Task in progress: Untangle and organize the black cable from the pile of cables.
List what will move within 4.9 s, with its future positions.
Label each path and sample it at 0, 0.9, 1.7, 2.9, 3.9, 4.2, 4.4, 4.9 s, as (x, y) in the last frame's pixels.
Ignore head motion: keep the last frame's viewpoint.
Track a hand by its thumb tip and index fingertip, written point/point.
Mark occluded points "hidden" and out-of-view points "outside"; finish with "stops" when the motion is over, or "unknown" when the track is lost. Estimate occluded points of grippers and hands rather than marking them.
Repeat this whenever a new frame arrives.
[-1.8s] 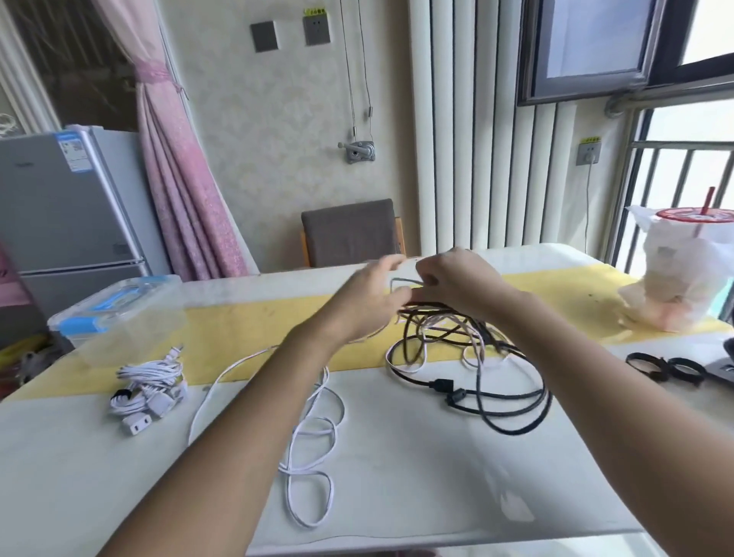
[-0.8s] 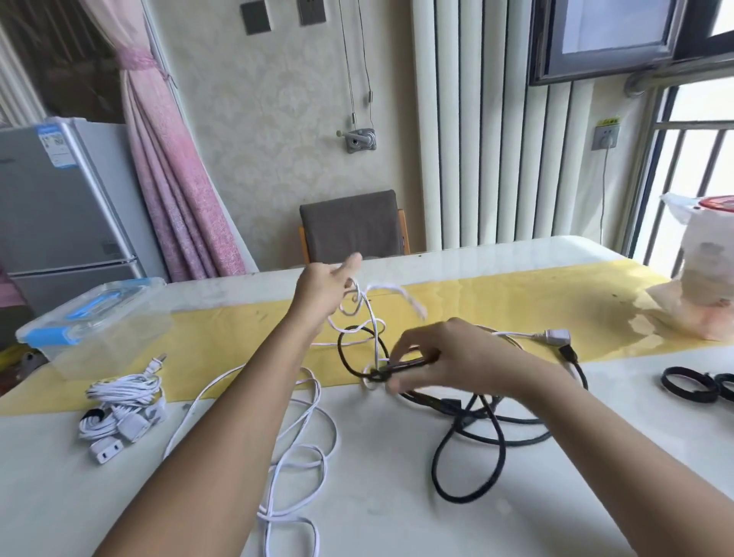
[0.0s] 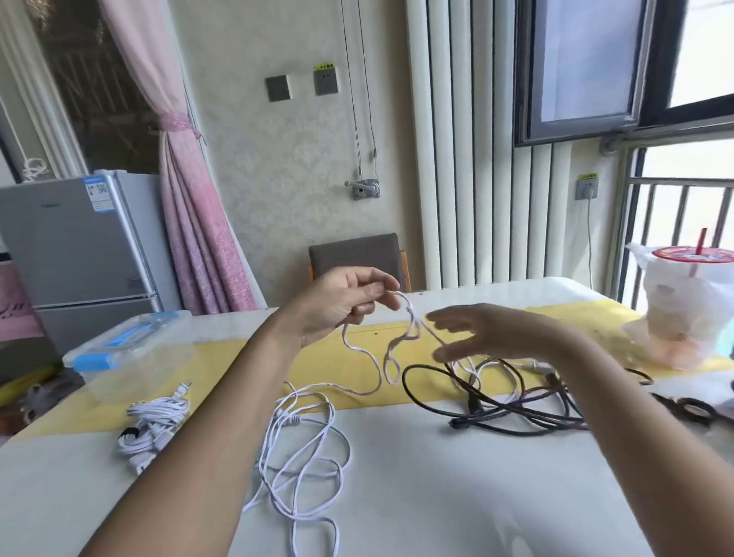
black power cable: (510, 402) (510, 402) (510, 402) (510, 402) (530, 427) stops
long white extension cord: (307, 436) (281, 448) (274, 467) (286, 470) (282, 469) (281, 472) (297, 469) (291, 463)
left hand: (385, 286)/(395, 289) (247, 310)/(261, 307) (245, 294)/(247, 285) (308, 377)/(305, 330) (227, 271)/(242, 289) (266, 358)/(254, 339) (375, 328)/(372, 300) (296, 254)/(307, 270)
right hand: (433, 364)/(424, 330) (564, 260)/(565, 264) (474, 221)/(482, 239) (447, 304)/(459, 313) (456, 299)/(476, 313) (452, 289)/(452, 303) (400, 290)/(403, 299) (456, 280)/(448, 294)

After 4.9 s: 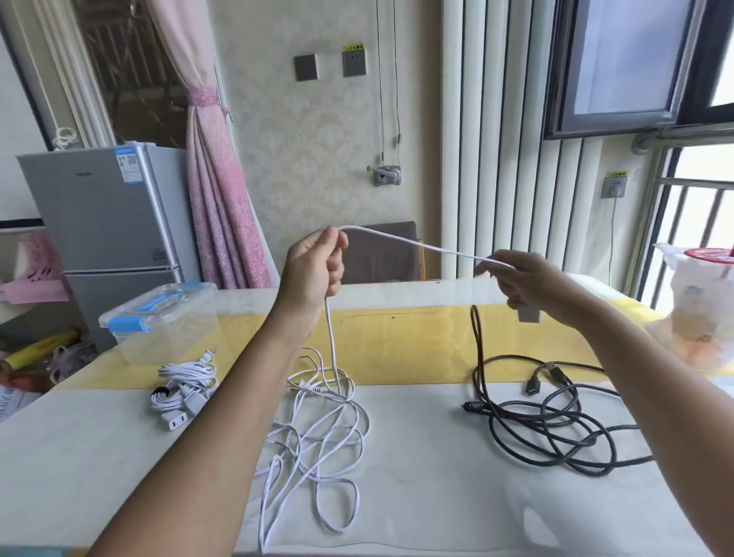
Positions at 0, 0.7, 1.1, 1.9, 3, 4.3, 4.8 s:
long white extension cord: (319, 425) (292, 434) (292, 437) (327, 425) (327, 431) (321, 424) (328, 425)
left hand: (333, 229)/(344, 245) (288, 318)/(288, 341) (282, 289)/(287, 300) (379, 310)/(395, 367) (368, 354)/(383, 373) (326, 316)/(339, 309) (358, 344)/(373, 354)
right hand: (485, 265)/(476, 279) (530, 225)/(515, 228) (461, 250)/(443, 257) (373, 354)/(386, 341) (415, 333)/(431, 354) (345, 384)/(345, 397) (395, 351)/(398, 359)

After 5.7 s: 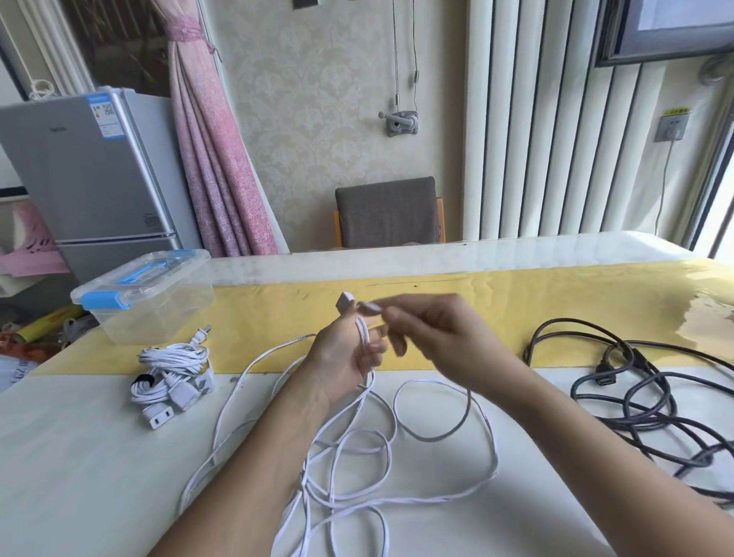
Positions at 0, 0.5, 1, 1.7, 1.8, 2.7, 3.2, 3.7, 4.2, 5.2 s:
long white extension cord: (358, 431) (337, 430) (348, 439) (346, 436) (343, 433) (349, 439) (348, 433) (348, 431) (356, 435) (339, 433)
left hand: (356, 295)/(383, 312) (327, 277)/(336, 283) (402, 341)/(419, 374) (373, 302)/(394, 309) (356, 292)/(369, 292) (411, 324)/(398, 366) (362, 301)/(387, 309) (372, 304)/(374, 294) (418, 363)/(405, 380) (357, 286)/(355, 297)
right hand: (386, 314)/(360, 314) (397, 376)/(378, 378) (461, 269)/(455, 292) (367, 379)/(360, 405) (371, 385)/(358, 398) (459, 267)/(440, 281) (386, 324)/(365, 341) (385, 389)/(371, 396) (468, 308)/(506, 311) (366, 389)/(359, 416)

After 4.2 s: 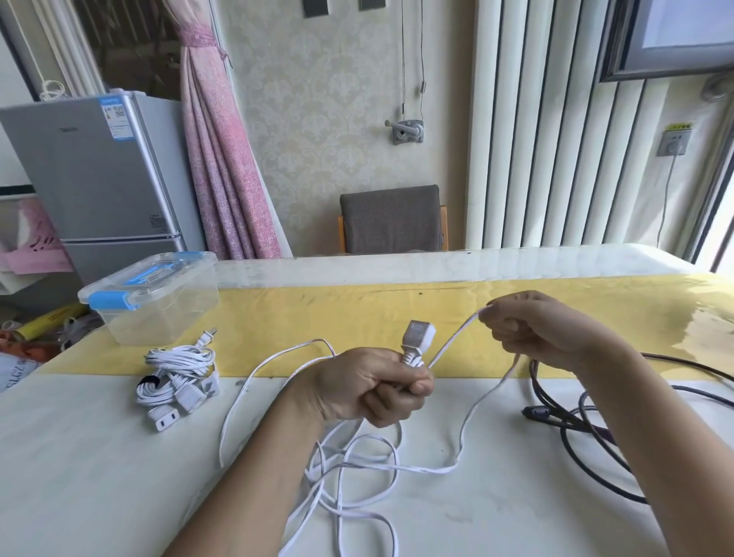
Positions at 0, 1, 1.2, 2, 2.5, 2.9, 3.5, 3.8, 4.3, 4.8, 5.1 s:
long white extension cord: (365, 442) (349, 440) (346, 434) (364, 440) (359, 440) (362, 431) (371, 439) (368, 425) (345, 431) (357, 418) (377, 407)
left hand: (429, 371)/(416, 388) (368, 293)/(367, 303) (373, 310)/(354, 326) (405, 320)/(429, 359) (357, 287)/(356, 305) (390, 316)/(370, 339) (411, 358)/(404, 393) (389, 327)/(411, 354) (338, 290)/(352, 298) (362, 307)/(351, 329) (382, 340)/(372, 369)
right hand: (478, 317)/(516, 321) (376, 396)/(368, 422) (417, 361)/(452, 369) (486, 250)/(471, 264) (370, 398)/(352, 411) (421, 372)/(421, 385) (518, 259)/(505, 264) (490, 253)/(466, 258) (365, 390)/(356, 414) (450, 335)/(451, 347) (508, 285)/(500, 286)

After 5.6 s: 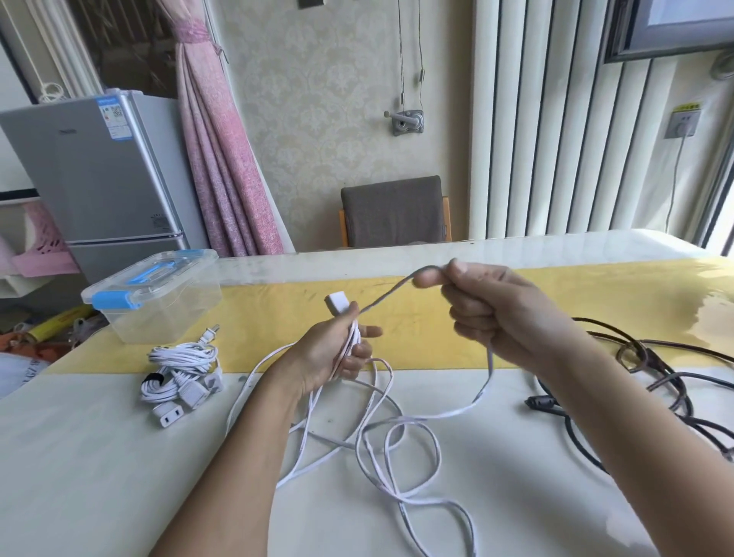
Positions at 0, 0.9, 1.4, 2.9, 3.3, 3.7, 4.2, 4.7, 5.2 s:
long white extension cord: (369, 408) (371, 394) (394, 373) (391, 376) (383, 367) (371, 367) (336, 340) (289, 323) (368, 331)
left hand: (355, 297)/(379, 336) (358, 294)/(356, 323) (415, 317)/(424, 355) (415, 358)/(397, 391) (408, 321)/(425, 362) (372, 285)/(395, 315) (312, 307)/(305, 292) (255, 273)/(260, 283) (363, 266)/(355, 311)
right hand: (448, 270)/(412, 287) (422, 329)/(429, 343) (478, 254)/(457, 255) (455, 297)/(494, 313) (470, 285)/(446, 293) (389, 349)/(371, 353) (431, 273)/(382, 336) (519, 305)/(512, 308) (363, 381)/(383, 405)

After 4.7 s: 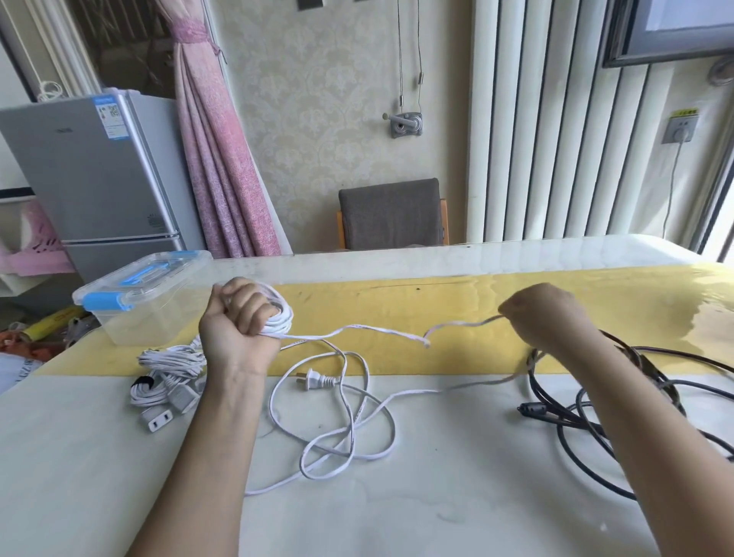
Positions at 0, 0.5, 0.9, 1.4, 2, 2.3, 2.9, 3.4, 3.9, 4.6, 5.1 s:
long white extension cord: (281, 327) (359, 337) (372, 378) (375, 362) (340, 367) (330, 344) (346, 356) (358, 351) (328, 337) (324, 335) (359, 373)
left hand: (247, 276)/(252, 287) (355, 271)/(346, 316) (389, 328)/(362, 380) (394, 314)/(397, 367) (342, 279)/(336, 315) (309, 276)/(317, 293) (357, 312)/(345, 353) (368, 306)/(377, 347) (323, 275)/(323, 299) (326, 278)/(309, 295) (371, 327)/(372, 363)
right hand: (514, 311)/(507, 313) (354, 387)/(373, 412) (420, 350)/(462, 362) (459, 261)/(435, 271) (372, 357)/(334, 379) (361, 398)/(334, 417) (503, 271)/(496, 278) (467, 262)/(427, 260) (381, 381)/(342, 380) (396, 406)/(367, 414) (457, 300)/(490, 322)

